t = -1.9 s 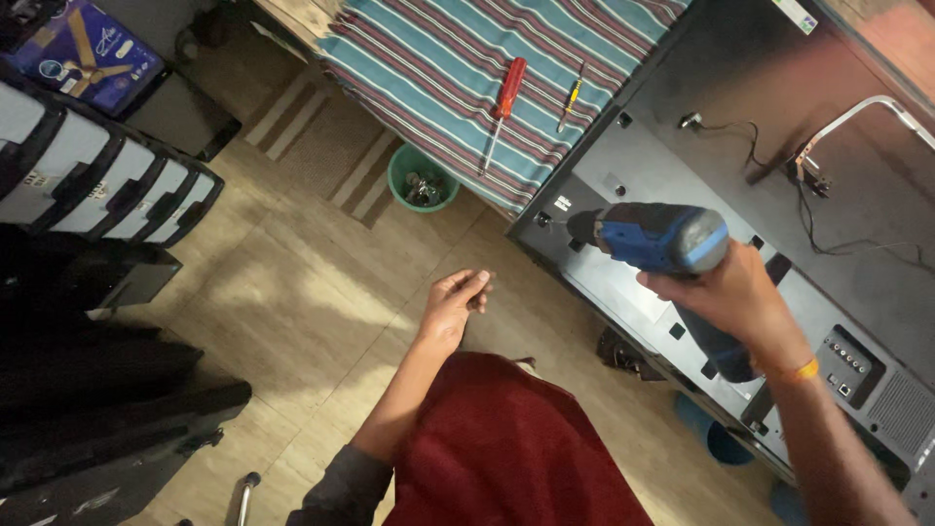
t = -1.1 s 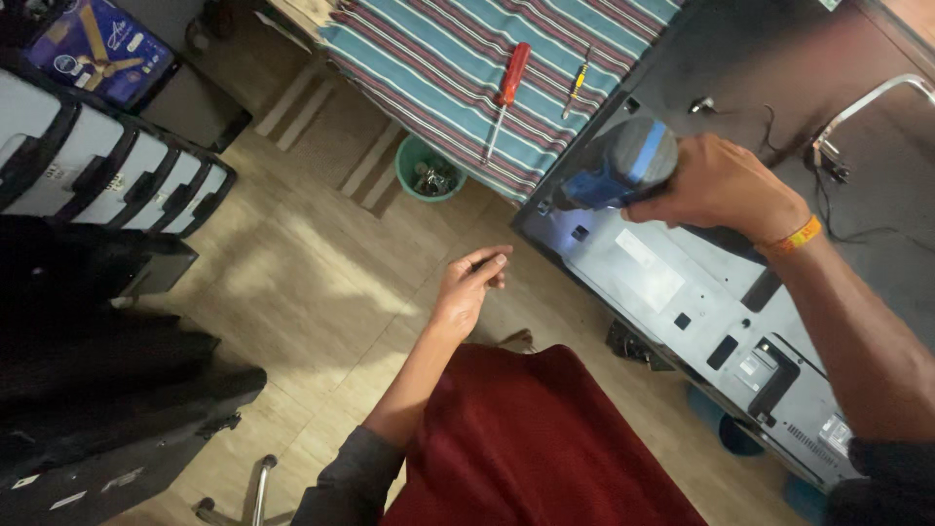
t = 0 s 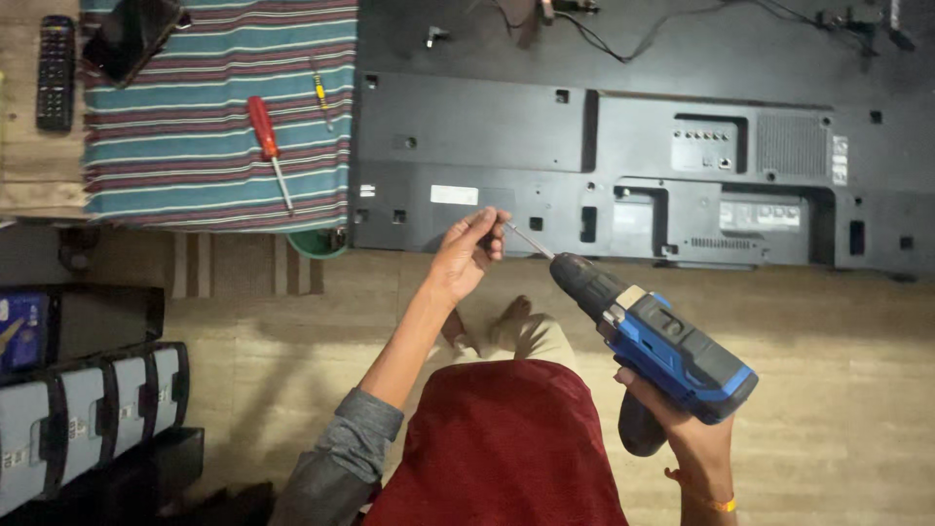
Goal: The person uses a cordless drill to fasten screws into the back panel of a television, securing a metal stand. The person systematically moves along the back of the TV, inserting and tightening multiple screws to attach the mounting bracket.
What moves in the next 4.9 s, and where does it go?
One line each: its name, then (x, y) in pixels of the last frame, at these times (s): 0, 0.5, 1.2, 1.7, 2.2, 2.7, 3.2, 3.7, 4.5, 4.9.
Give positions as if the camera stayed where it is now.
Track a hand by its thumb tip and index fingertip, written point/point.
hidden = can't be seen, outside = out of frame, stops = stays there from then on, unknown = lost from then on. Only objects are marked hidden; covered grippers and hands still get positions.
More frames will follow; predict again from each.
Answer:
blue and black cordless drill: (665, 351) (774, 375) outside outside outside outside outside outside outside outside
handful of small black screws: (484, 250) (597, 258) (712, 329) (734, 340) (718, 323) (705, 275) (700, 279) (688, 284) (731, 268) (725, 273)
left hand: (489, 213)/(503, 217) (599, 224)/(610, 241) (727, 302)/(734, 308) (742, 309)/(751, 316) (727, 294)/(736, 295) (704, 241)/(718, 251) (709, 241)/(714, 261) (694, 251)/(705, 250) (729, 236)/(735, 239) (717, 246)/(739, 249)
right hand: (622, 377)/(639, 345) (736, 400)/(764, 364) outside outside outside (930, 416)/outside (914, 415)/outside outside (927, 403)/outside outside

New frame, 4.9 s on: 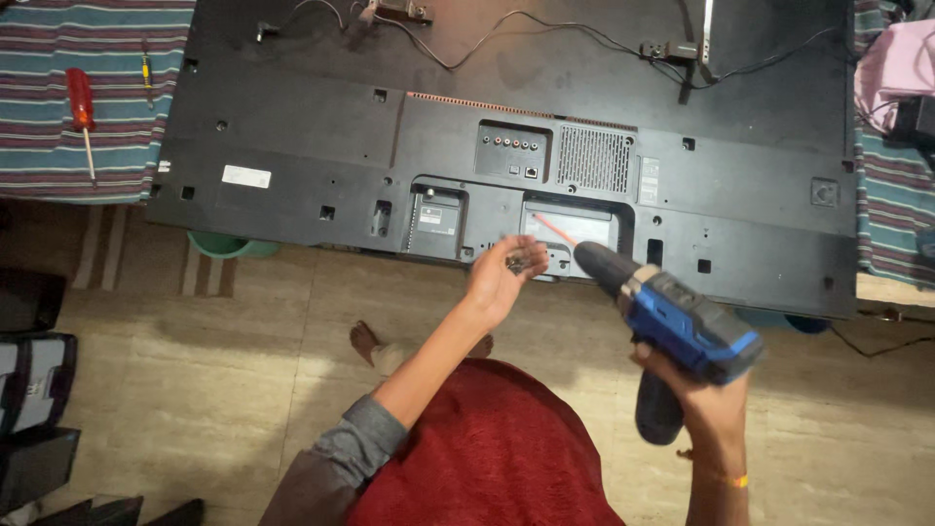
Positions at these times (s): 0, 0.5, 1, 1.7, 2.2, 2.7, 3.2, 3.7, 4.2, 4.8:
blue and black cordless drill: (681, 324) (705, 240) (665, 120) (732, 275) (671, 358) (651, 361) (647, 368) (711, 288) (764, 177) (728, 57)
handful of small black screws: (516, 263) (481, 305) (493, 316) (485, 269) (479, 260) (473, 261) (482, 265) (493, 285) (475, 324) (487, 322)
left hand: (506, 236)/(529, 240) (486, 284)/(501, 279) (499, 296)/(514, 287) (486, 247)/(500, 237) (482, 237)/(493, 229) (476, 225)/(489, 239) (490, 230)/(500, 247) (499, 261)/(518, 259) (477, 296)/(499, 296) (492, 294)/(508, 301)
right hand: (640, 352)/(666, 314) (680, 269)/(699, 238) (670, 174)/(676, 145) (687, 313)/(731, 261) (629, 383)/(648, 352) (615, 388)/(634, 355) (615, 393)/(642, 348) (668, 313)/(706, 273) (725, 208)/(743, 174) (736, 107)/(767, 47)

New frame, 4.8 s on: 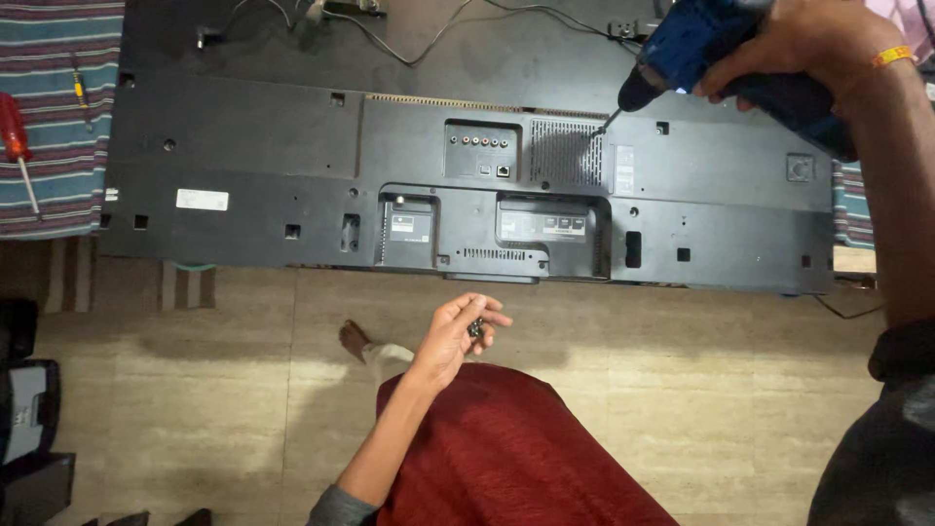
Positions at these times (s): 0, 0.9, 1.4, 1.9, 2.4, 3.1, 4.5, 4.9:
blue and black cordless drill: (701, 47) (604, 328) (620, 385) (700, 432) (817, 395) (776, 285) (747, 235) (755, 260)
handful of small black screws: (476, 329) (438, 284) (460, 293) (540, 292) (542, 298) (534, 280) (593, 287) (584, 271)
left hand: (479, 300)/(496, 305) (426, 253)/(444, 257) (459, 260)/(474, 269) (543, 261)/(563, 273) (554, 281)/(568, 285) (550, 261)/(564, 266) (594, 262)/(601, 259) (585, 246)/(594, 244)
right hand: (712, 98)/(740, 34) (579, 366)/(599, 301) (589, 414)/(613, 349) (651, 444)/(679, 416) (762, 405)/(788, 388) (767, 319)/(793, 306) (769, 268)/(772, 243) (795, 290)/(756, 239)

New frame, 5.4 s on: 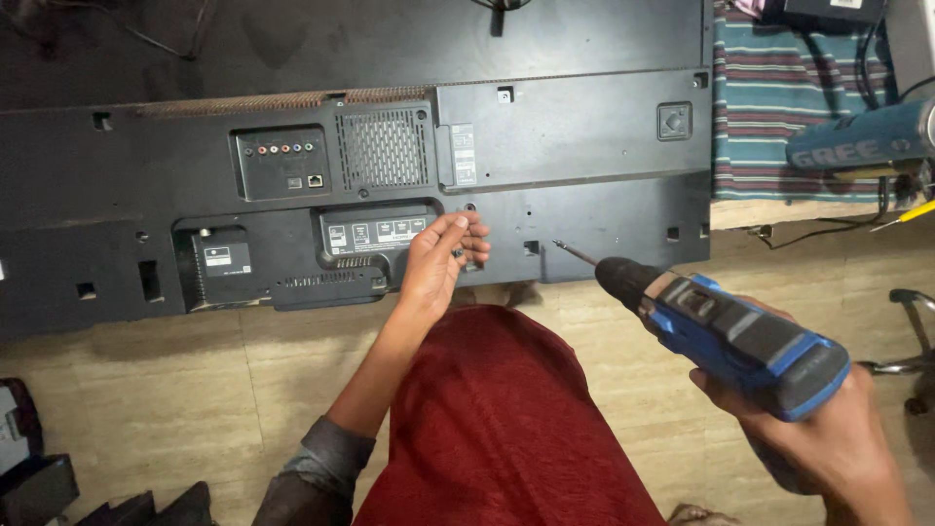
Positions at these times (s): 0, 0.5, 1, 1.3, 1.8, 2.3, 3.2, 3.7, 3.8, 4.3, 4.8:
blue and black cordless drill: (733, 342) (846, 373) (738, 345) (656, 313) (610, 273) (613, 271) (762, 388) (819, 366) (816, 354) (779, 295) (763, 258)
handful of small black screws: (457, 251) (459, 244) (460, 260) (438, 288) (435, 277) (435, 275) (456, 266) (470, 262) (480, 265) (503, 267) (499, 265)
small black screw: (560, 244) (682, 239) (569, 250) (525, 259) (514, 261) (513, 257) (588, 266) (670, 245) (668, 240) (669, 245) hidden
left hand: (460, 222)/(475, 220) (451, 210)/(469, 212) (453, 231)/(466, 226) (433, 256)/(444, 252) (431, 246)/(444, 242) (433, 244)/(445, 241) (451, 241)/(468, 235) (468, 240)/(482, 236) (478, 242)/(491, 239) (499, 242)/(515, 237) (490, 239)/(511, 232)
right hand: (701, 380)/(736, 313) (787, 401)/(819, 370) (708, 381)/(726, 317) (647, 354)/(664, 288) (631, 309)/(602, 241) (626, 314)/(603, 240) (726, 425)/(737, 386) (777, 400)/(794, 370) (778, 388)/(794, 360) (773, 334)/(786, 270) (767, 295)/(776, 255)

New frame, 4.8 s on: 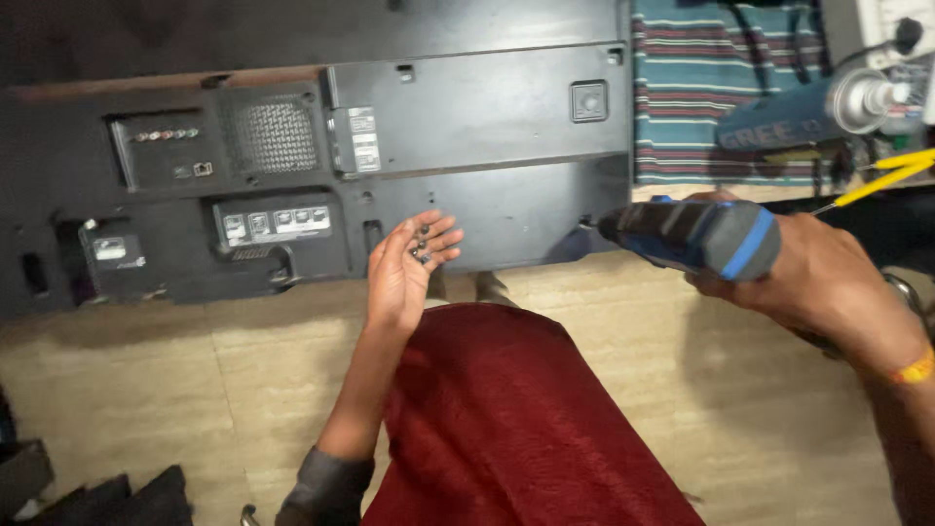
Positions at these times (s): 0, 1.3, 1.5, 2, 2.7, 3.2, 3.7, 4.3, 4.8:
blue and black cordless drill: (698, 238) (635, 367) (616, 367) (611, 364) (606, 365) (755, 168) (743, 126) outside (735, 35)
handful of small black screws: (419, 250) (408, 292) (406, 305) (398, 308) (414, 290) (422, 283) (397, 278) (434, 266) (445, 243)
left hand: (405, 221)/(434, 213) (405, 260)/(420, 260) (404, 274)/(420, 277) (393, 276)/(408, 285) (412, 252)/(432, 263) (420, 246)/(436, 250) (394, 245)/(421, 246) (432, 232)/(456, 232) (435, 213)/(463, 210)
right hand: (699, 280)/(714, 235) (611, 398)/(628, 333) (598, 405)/(610, 336) (589, 397)/(598, 328) (589, 395)/(608, 325) (701, 209)/(740, 170) (699, 165)/(737, 118) (741, 66)/(757, 25) (722, 103)/(744, 66)

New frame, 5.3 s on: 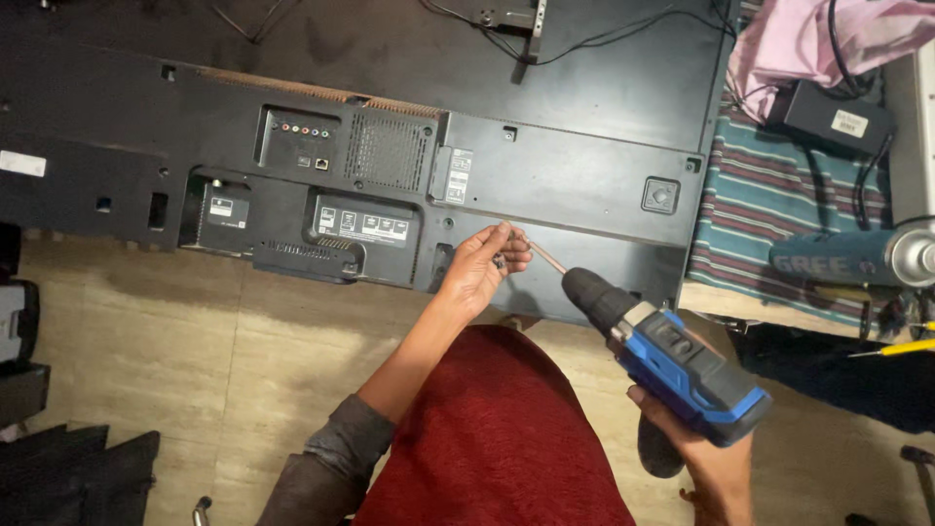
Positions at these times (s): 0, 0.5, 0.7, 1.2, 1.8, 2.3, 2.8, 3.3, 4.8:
blue and black cordless drill: (678, 368) (684, 399) (683, 403) (743, 443) (762, 423) (775, 335) (758, 355) (690, 323) (595, 204)
handful of small black screws: (500, 262) (515, 270) (513, 273) (522, 280) (519, 288) (530, 291) (532, 284) (479, 252) hidden
left hand: (503, 227)/(519, 236) (520, 238)/(533, 252) (525, 243)/(536, 257) (533, 258)/(547, 255) (538, 260)/(546, 266) (544, 267)/(553, 272) (540, 258)/(553, 258) (475, 224)/(492, 220) (443, 208)/(464, 211)
right hand: (638, 394)/(668, 347) (638, 422)/(679, 369) (638, 422)/(680, 371) (688, 457)/(729, 419) (719, 435)/(748, 423) (766, 371)/(792, 346) (756, 398)/(777, 329) (656, 364)/(670, 332) (558, 245)/(580, 212)

